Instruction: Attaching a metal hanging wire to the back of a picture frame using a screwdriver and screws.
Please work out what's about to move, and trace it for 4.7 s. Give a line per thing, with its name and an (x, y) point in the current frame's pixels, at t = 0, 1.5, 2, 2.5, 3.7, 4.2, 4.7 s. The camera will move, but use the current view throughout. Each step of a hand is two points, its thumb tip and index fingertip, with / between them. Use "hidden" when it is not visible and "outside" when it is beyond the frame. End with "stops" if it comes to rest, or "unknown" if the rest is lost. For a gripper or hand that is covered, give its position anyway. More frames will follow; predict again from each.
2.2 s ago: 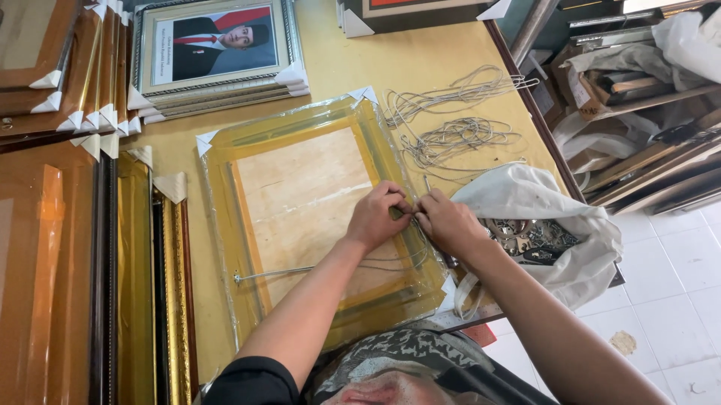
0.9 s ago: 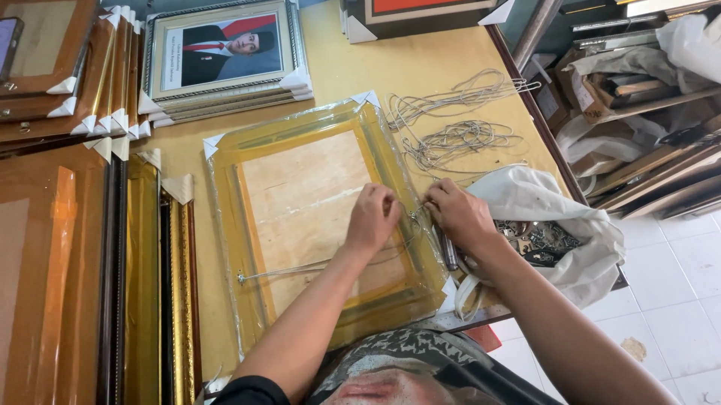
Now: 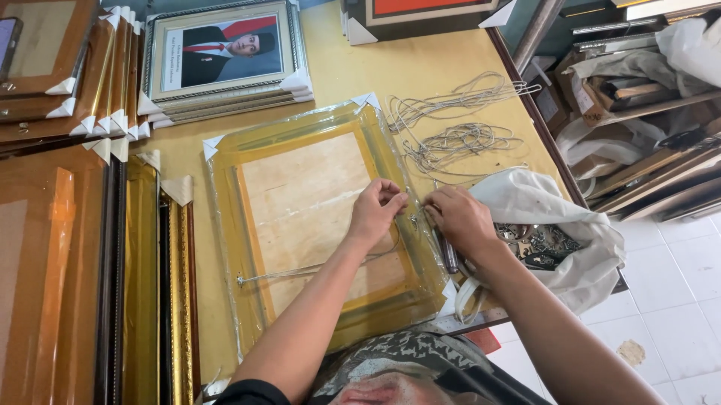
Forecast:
metal hanging wire: (321, 267) (333, 241) (331, 241) (330, 244) (327, 250) stops
left hand: (406, 196)/(401, 193) (428, 203)/(430, 197) (421, 201)/(418, 199) (424, 204)/(423, 201) (397, 209)/(395, 207) (407, 214)/(406, 209) (390, 232)/(384, 226)
right hand: (427, 208)/(429, 206) (420, 210)/(418, 202) (423, 218)/(428, 206) (418, 218)/(429, 209) (453, 202)/(462, 205) (456, 196)/(461, 197) (454, 201)/(452, 191)

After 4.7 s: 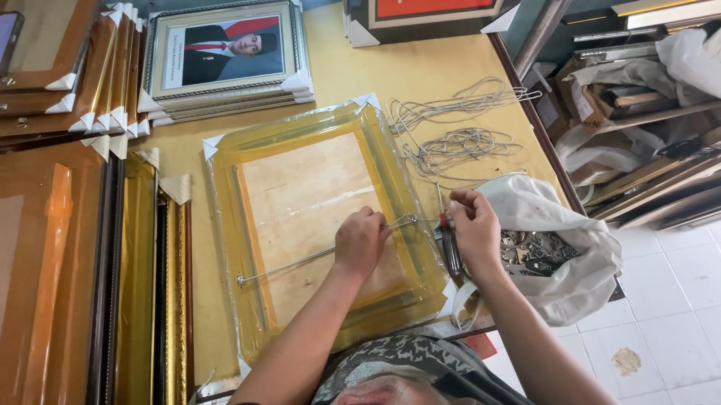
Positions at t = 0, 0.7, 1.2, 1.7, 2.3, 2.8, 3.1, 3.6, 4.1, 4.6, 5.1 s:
metal hanging wire: (327, 252) (333, 248) (336, 261) (325, 271) (312, 271) (310, 270) (310, 271) (314, 271) (318, 269) (314, 270) (307, 270)
left hand: (388, 234)/(382, 228) (416, 213)/(416, 190) (422, 228)/(416, 223) (402, 226)/(404, 218) (411, 220)/(408, 219) stops
right hand: (453, 205)/(451, 195) (430, 207)/(416, 209) (426, 217)/(423, 217) (425, 230)/(428, 232) (417, 234)/(425, 232) (414, 235)/(422, 239) (414, 235)/(423, 239) (417, 228)/(422, 228) stops

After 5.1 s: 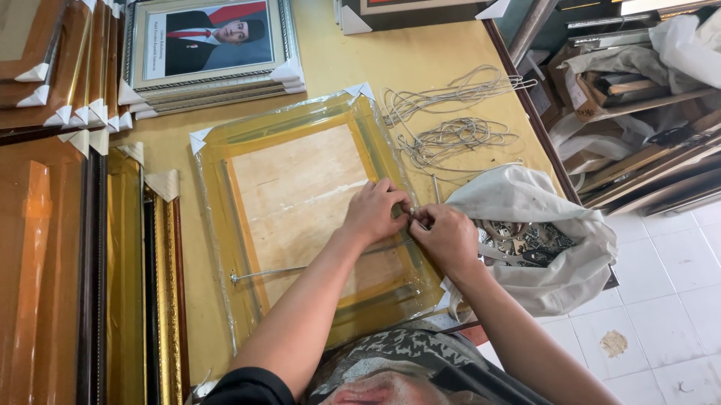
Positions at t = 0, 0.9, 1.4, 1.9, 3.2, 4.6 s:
metal hanging wire: (304, 267) (311, 266) (320, 265) (324, 264) (318, 265) (327, 250)
right hand: (413, 223)/(418, 220) (414, 222)/(418, 218) (420, 219)/(418, 213) (417, 213)/(415, 210) (422, 211)/(417, 200) (427, 211)/(425, 206)

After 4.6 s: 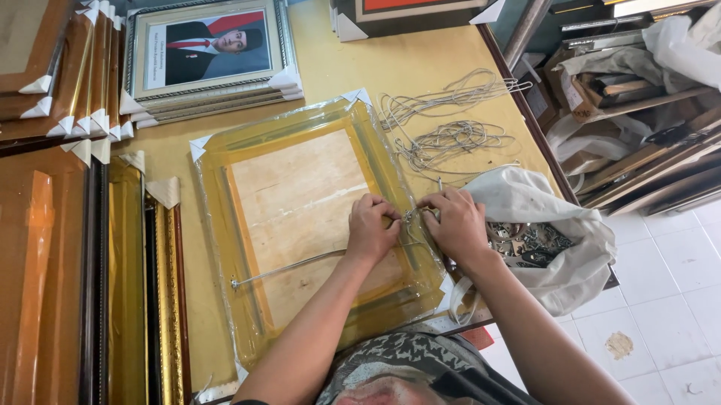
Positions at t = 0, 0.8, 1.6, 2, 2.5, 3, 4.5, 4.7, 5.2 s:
metal hanging wire: (327, 254) (324, 258) (313, 257) (311, 257) (318, 255) (312, 257) (318, 256) stops
left hand: (399, 223)/(396, 221) (408, 222)/(412, 219) (406, 213)/(401, 214) (403, 214)/(399, 212) (408, 215)/(403, 215) stops
right hand: (425, 213)/(422, 208) (419, 229)/(427, 227) (410, 228)/(419, 229) (409, 222)/(416, 224) (411, 226)/(415, 221) (414, 222)/(418, 223) (412, 214)/(421, 209) (416, 217)/(419, 214) (419, 233)/(416, 222)

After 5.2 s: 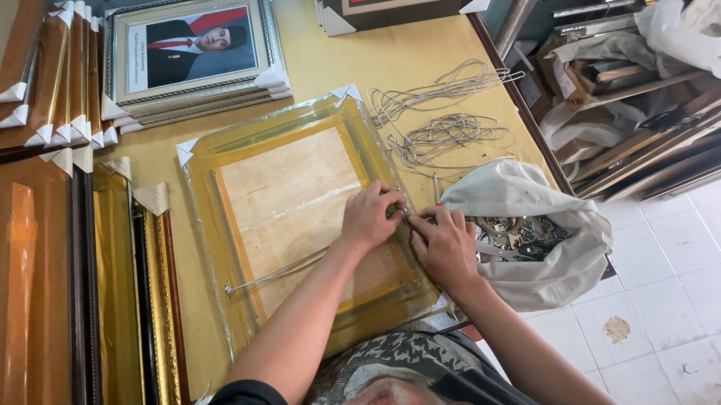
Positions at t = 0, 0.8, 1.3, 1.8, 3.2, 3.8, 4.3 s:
screwdriver with dark and red handle: (436, 189) (444, 232) (449, 230) (442, 252) (448, 258) (445, 249) (445, 249)
right hand: (414, 233)/(411, 221) (438, 208)/(443, 196) (435, 206)/(430, 203) (419, 228)/(421, 240) (419, 226)/(425, 224) (411, 214)/(409, 210) (407, 213)/(417, 208)

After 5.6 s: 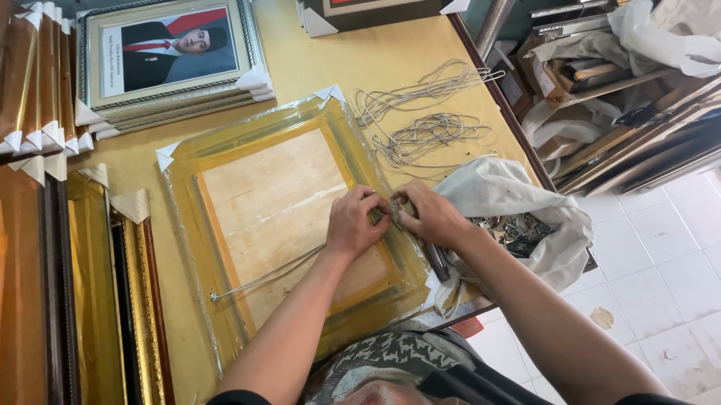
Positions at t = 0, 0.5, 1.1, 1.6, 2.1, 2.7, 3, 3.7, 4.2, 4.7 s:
metal hanging wire: (313, 252) (306, 256) (315, 253) (305, 265) (299, 287) (305, 285) (306, 282) (303, 284) (302, 286) (306, 280)
left hand: (389, 217)/(385, 214) (381, 198)/(393, 192) (418, 187)/(423, 167) (364, 260)/(354, 234) (368, 264)/(352, 268) (378, 265)/(357, 273) (381, 264)/(357, 274) (376, 272)/(355, 285) (380, 281)/(355, 291) (375, 262)/(367, 260)
right hand: (399, 215)/(401, 201) (407, 194)/(407, 195) (410, 210)/(404, 202) (404, 209)/(396, 204) (396, 222)/(393, 205) (400, 223)/(397, 208) (407, 215)/(404, 205) (398, 214)/(412, 220) (391, 220)/(386, 210) (398, 216)/(391, 210)

